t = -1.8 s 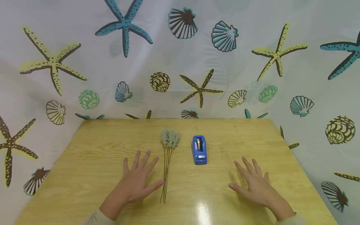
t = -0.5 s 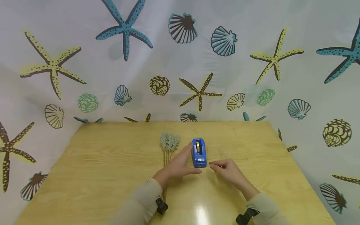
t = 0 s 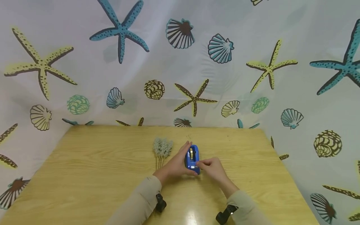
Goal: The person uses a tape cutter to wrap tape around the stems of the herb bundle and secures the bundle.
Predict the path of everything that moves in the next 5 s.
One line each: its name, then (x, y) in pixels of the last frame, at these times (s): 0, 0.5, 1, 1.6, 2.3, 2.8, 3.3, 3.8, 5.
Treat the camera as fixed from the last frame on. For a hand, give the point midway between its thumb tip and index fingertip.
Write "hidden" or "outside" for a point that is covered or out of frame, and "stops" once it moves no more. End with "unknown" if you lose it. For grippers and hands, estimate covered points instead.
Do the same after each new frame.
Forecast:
strip of clear tape: hidden hidden hidden hidden hidden (195, 170) (196, 172) (197, 175) (197, 178)
right hand: (185, 159) (183, 158) (182, 158) (182, 159) (185, 163) (185, 168) (186, 171) (187, 175) (187, 184)

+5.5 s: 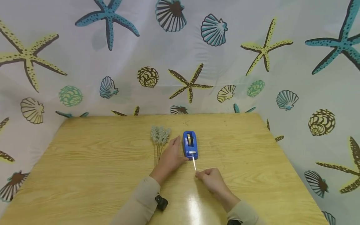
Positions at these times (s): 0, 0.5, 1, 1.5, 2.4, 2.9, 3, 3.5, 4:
dried herb bundle: (158, 150) (158, 150) (158, 152) (159, 152) (160, 144) (146, 178) (148, 179) (180, 175) (202, 168)
left hand: (173, 143) (150, 167) (153, 166) (150, 164) (136, 160) (116, 184) (119, 185) (152, 175) (178, 166)
right hand: (186, 170) (185, 170) (185, 170) (184, 170) (185, 167) (185, 163) (185, 163) (187, 155) (185, 160)

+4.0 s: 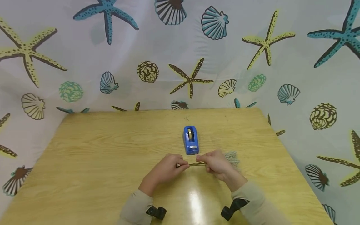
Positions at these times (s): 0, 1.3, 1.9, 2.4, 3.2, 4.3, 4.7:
dried herb bundle: (202, 163) (211, 155) (206, 156) (206, 156) (205, 155) (205, 158) (203, 157)
left hand: (179, 161) (185, 157) stops

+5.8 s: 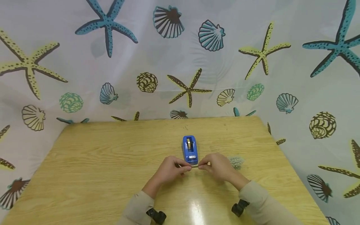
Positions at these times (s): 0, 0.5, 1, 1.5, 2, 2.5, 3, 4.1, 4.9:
left hand: (181, 162) (181, 162) (178, 162) (179, 162) (177, 160) (175, 159) (175, 161) (173, 158) (172, 157)

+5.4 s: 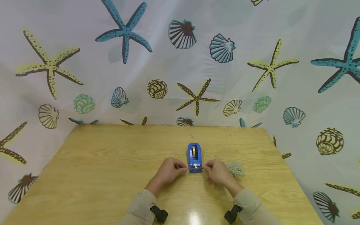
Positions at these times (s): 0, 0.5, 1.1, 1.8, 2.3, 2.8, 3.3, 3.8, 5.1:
left hand: (178, 164) (177, 163) (179, 151) (184, 147) (184, 147) (185, 147) (184, 147) (183, 156) (183, 162)

